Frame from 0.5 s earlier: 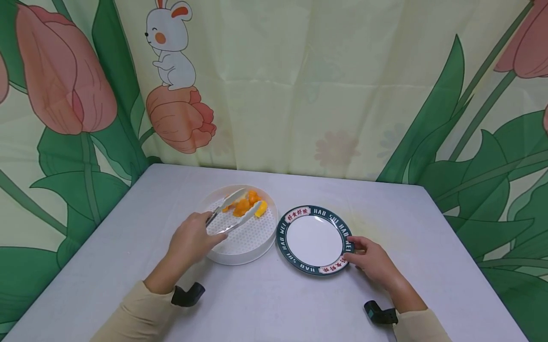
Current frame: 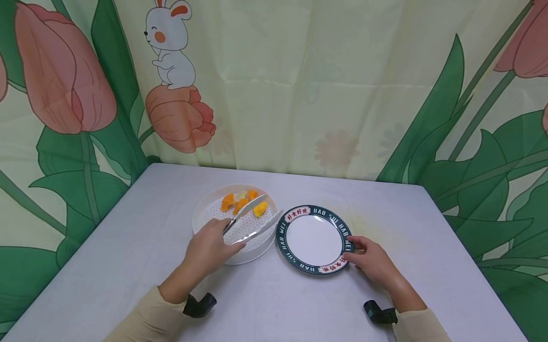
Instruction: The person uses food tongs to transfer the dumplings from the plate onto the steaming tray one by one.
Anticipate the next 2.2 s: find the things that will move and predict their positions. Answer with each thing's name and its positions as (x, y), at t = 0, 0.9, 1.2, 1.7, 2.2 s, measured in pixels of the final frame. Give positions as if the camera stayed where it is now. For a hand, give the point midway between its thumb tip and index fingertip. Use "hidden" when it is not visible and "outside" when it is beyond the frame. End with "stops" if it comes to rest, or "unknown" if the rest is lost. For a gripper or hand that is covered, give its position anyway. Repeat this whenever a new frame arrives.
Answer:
metal food tongs: (252, 221) (276, 241) (279, 250) (281, 255) (281, 258)
left hand: (240, 236) (265, 256) (267, 263) (270, 270) (270, 278)

